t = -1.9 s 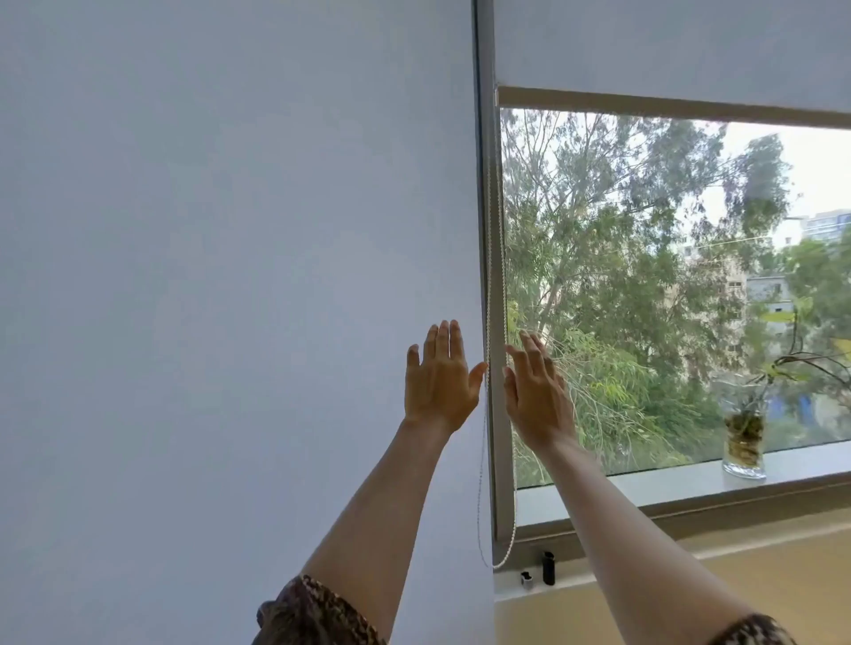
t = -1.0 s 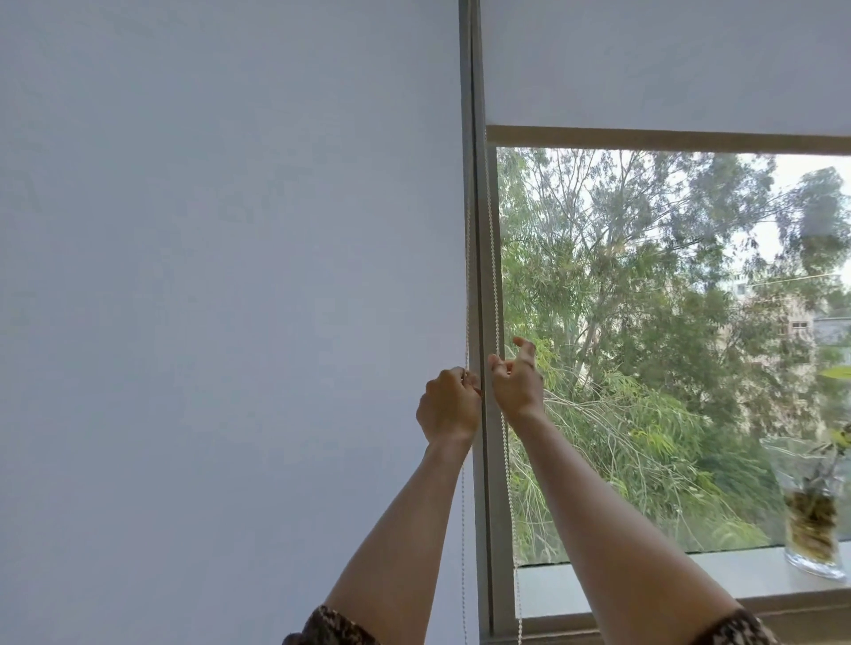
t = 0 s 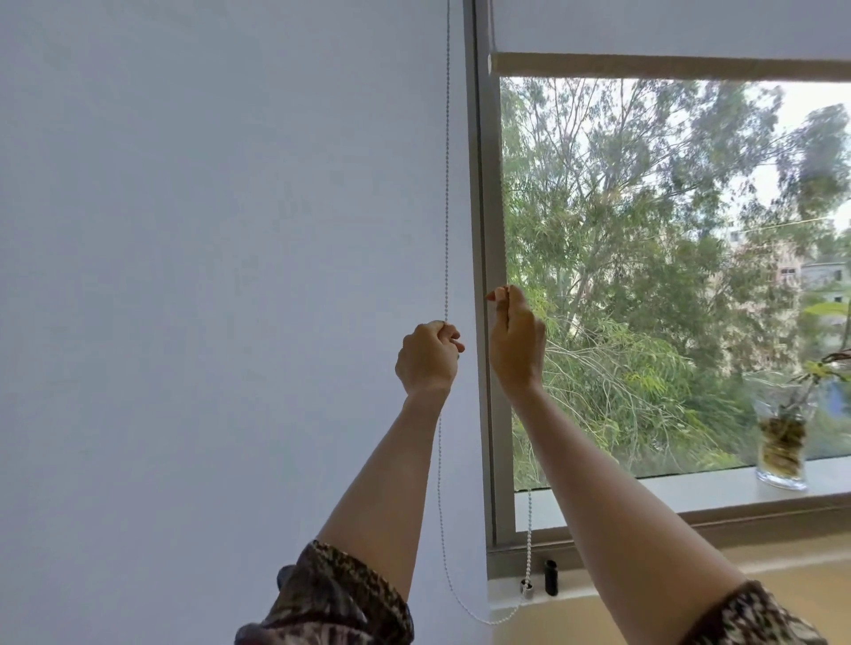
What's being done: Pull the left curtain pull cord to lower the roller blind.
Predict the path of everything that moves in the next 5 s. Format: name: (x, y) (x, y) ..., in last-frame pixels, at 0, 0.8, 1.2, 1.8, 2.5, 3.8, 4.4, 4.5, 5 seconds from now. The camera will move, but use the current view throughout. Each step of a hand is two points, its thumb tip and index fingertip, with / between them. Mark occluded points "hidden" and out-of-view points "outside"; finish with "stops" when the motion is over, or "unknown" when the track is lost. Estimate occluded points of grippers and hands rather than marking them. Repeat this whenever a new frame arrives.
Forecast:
white beaded pull cord loop: (447, 319) (495, 352) (501, 333) (498, 334) (511, 371) (483, 381) (479, 369) (480, 372) (487, 379)
grey roller blind: (237, 319) (232, 294) (228, 249) (226, 274) (239, 291) (237, 321) (231, 326) (226, 326) (224, 321)
left hand: (444, 327)/(457, 338) (487, 370)/(509, 385) (492, 392)/(509, 404) (485, 373)/(488, 360) (502, 335)/(500, 323) (477, 396)/(483, 394) (480, 431)/(481, 428) (479, 439)/(480, 436) (477, 460)/(482, 459)
right hand: (506, 293)/(493, 303) (497, 295)/(472, 296) (499, 290)/(501, 268) (503, 308)/(490, 308) (523, 374)/(510, 375) (497, 444)/(495, 472) (478, 317)/(474, 318) (476, 320)/(472, 322) (480, 299)/(466, 304)

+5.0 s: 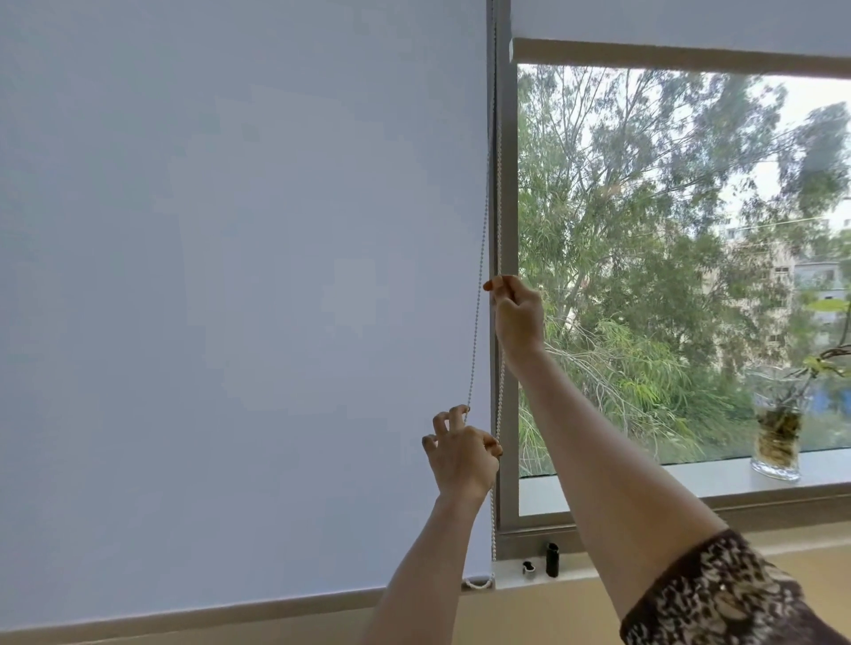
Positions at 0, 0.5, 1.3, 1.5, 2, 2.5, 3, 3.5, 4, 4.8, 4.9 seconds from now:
white beaded pull cord loop: (501, 366) (496, 346) (473, 325) (466, 338) (487, 342) (493, 338) (480, 324) (468, 309) (470, 309) (487, 274) (485, 280)
grey roller blind: (245, 303) (250, 293) (239, 269) (234, 261) (230, 244) (222, 230) (208, 192) (197, 164) (174, 137) (111, 26) (119, 13)
left hand: (489, 444)/(494, 444) (488, 419)/(485, 421) (473, 334)/(479, 335) (466, 360)/(474, 359) (485, 422)/(493, 423) (478, 436)/(480, 428) (469, 296)/(482, 299) (463, 303)/(477, 306) (466, 367)/(475, 369) (453, 300)/(465, 294) (456, 260)/(466, 264)
right hand: (499, 286)/(484, 291) (500, 366)/(486, 375) (466, 424)/(454, 436) (496, 383)/(477, 396) (489, 259)/(475, 264) (490, 256)/(474, 263) (481, 347)/(464, 356) (469, 405)/(456, 409) (477, 235)/(468, 236) (487, 280)/(469, 278) (486, 298)/(467, 296)

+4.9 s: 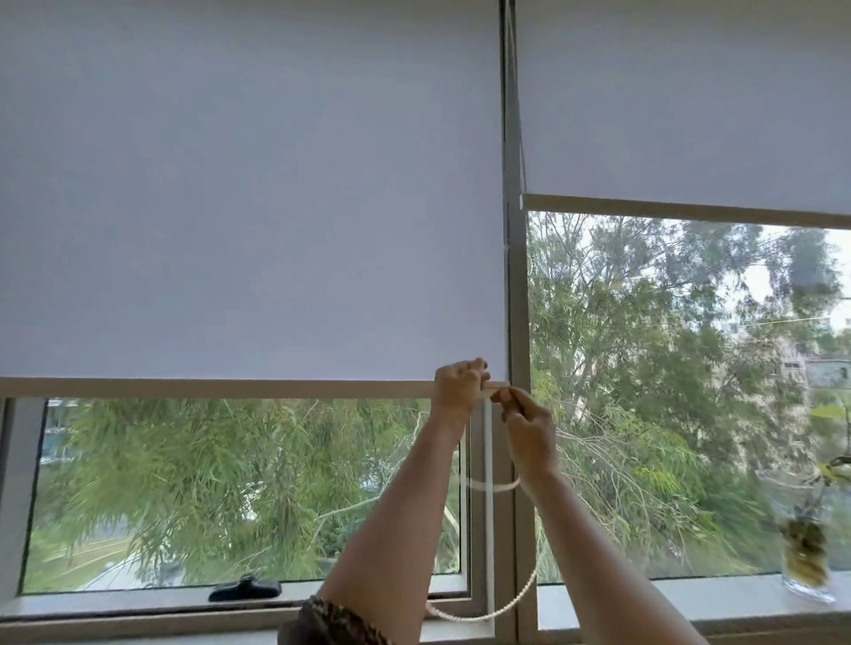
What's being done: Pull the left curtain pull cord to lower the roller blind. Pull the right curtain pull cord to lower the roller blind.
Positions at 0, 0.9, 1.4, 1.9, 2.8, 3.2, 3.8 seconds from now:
white beaded pull cord loop: (505, 386) (503, 413) (509, 405) (502, 397) (504, 390) (498, 379) (510, 380)
grey roller blind: (253, 194) (280, 157) (259, 130) (242, 119) (270, 111) (279, 87) (299, 113)
left hand: (481, 367)/(488, 370) (508, 374)/(511, 377) (509, 449)/(520, 452) (496, 495)/(508, 499) (503, 355)/(510, 361) (504, 342)/(509, 345) (510, 369)/(516, 364)
right hand: (506, 400)/(489, 399) (504, 496)/(496, 508) (510, 363)/(499, 379) (500, 342)/(493, 342) (507, 432)/(491, 437) (494, 477)/(479, 489) (521, 440)/(506, 437)

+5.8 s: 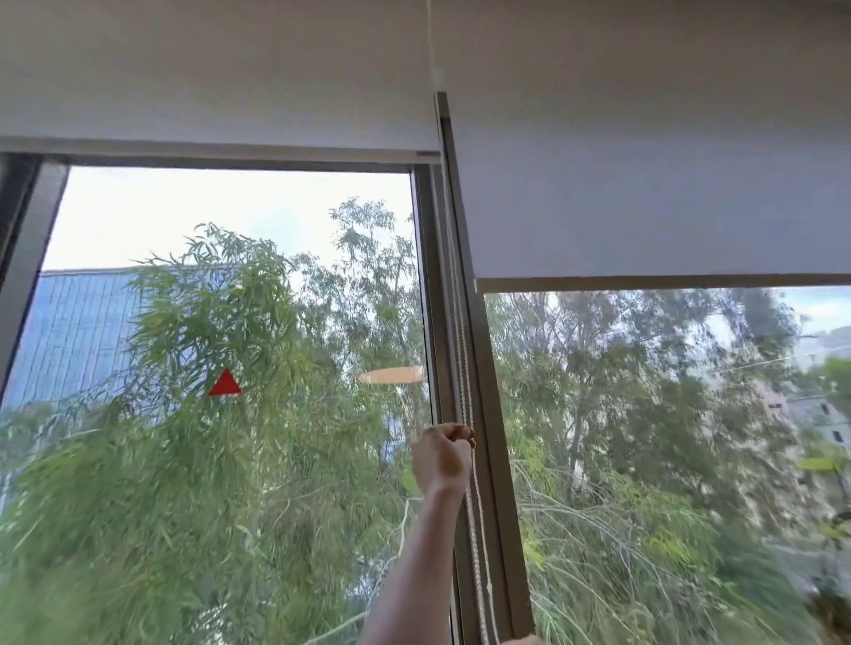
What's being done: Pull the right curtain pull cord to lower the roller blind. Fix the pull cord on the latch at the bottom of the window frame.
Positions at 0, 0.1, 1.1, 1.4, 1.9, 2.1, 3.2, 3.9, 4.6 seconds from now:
white beaded pull cord loop: hidden hidden (509, 543) (485, 500) (480, 524) (478, 516) (495, 546) (504, 553) (505, 563)

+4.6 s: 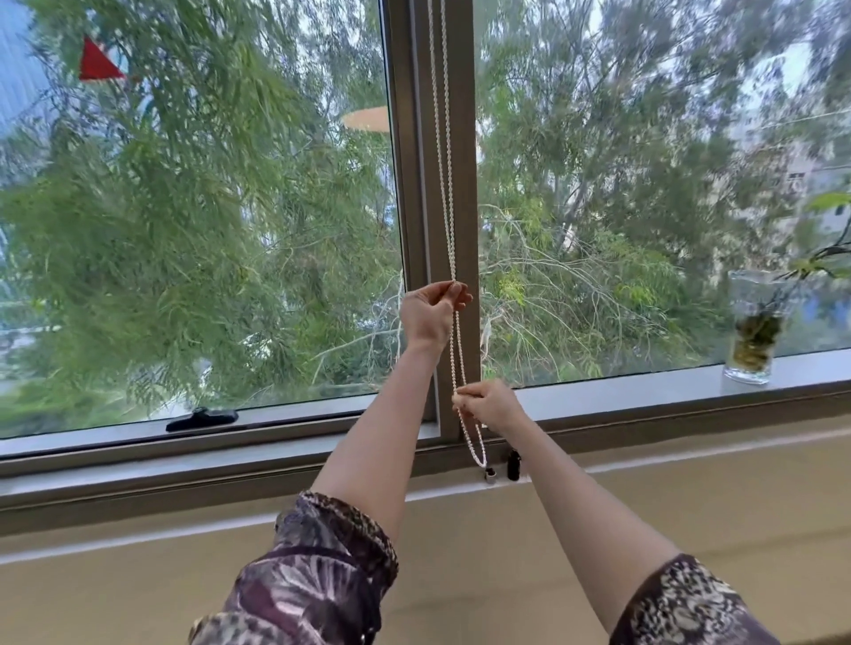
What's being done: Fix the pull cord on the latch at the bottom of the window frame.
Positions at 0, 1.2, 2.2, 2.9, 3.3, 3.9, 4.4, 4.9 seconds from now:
white beaded pull cord loop: (452, 273) (459, 293) (464, 322) (455, 337) (442, 335) (443, 337) (444, 343) (448, 348)
small black and silver cord clip: (489, 475) (489, 475) (489, 475) hidden hidden (449, 446) (445, 455) (442, 468)
left hand: (458, 293)/(458, 293) (452, 399)/(457, 398) (464, 444)/(465, 443) (457, 450)/(455, 447) (446, 458)/(445, 455) (442, 453)/(440, 452) (443, 465)/(441, 465) (443, 477)/(435, 474)
right hand: (457, 397)/(455, 397) (450, 358)/(445, 357) (480, 446)/(478, 440) (498, 479)/(484, 473) (499, 478)/(488, 476) (449, 452)/(446, 439) (445, 461)/(441, 444) (443, 471)/(434, 459)

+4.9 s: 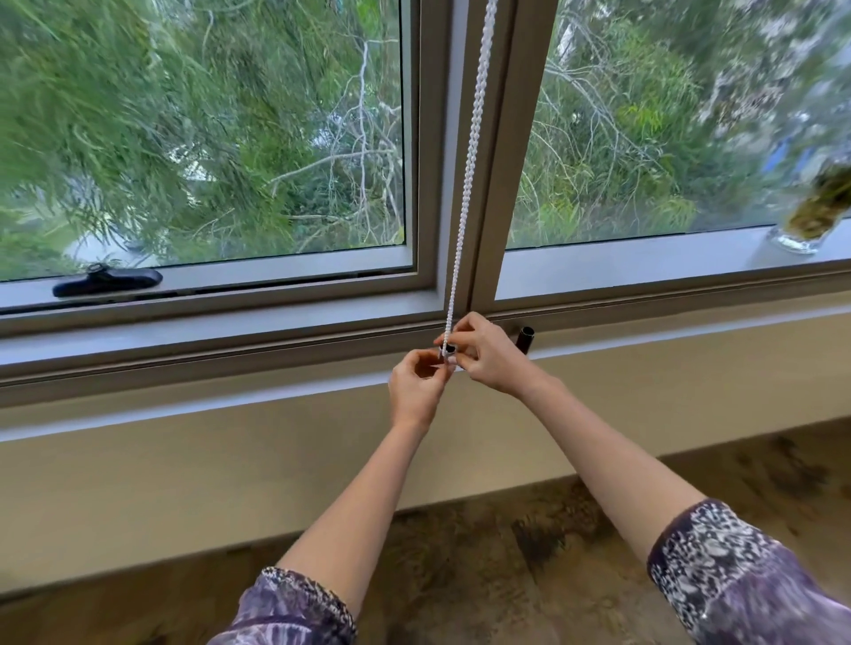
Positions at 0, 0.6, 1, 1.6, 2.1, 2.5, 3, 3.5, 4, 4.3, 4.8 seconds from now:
white beaded pull cord loop: (468, 193) (486, 194) (502, 198) (487, 194) (454, 197) (453, 204) stops
small black and silver cord clip: (449, 352) (464, 351) (481, 349) (473, 337) (450, 337) (450, 344) stops
black plastic latch sleeve: (525, 339) (525, 339) (525, 339) (525, 339) (504, 347) (461, 361) stops
left hand: (451, 364)/(440, 359) (471, 360)/(462, 352) (491, 355)/(484, 348) (486, 338)/(476, 336) (462, 337)/(454, 337) (457, 344)/(455, 345) (449, 353)/(443, 351) (447, 355)/(447, 349) (449, 351)/(446, 345) stops
right hand: (452, 357)/(439, 342) (468, 361)/(478, 338) (485, 361)/(492, 341) (520, 347)/(537, 340) (494, 356)/(494, 343) (453, 374)/(453, 357) (447, 377)/(446, 356) stops

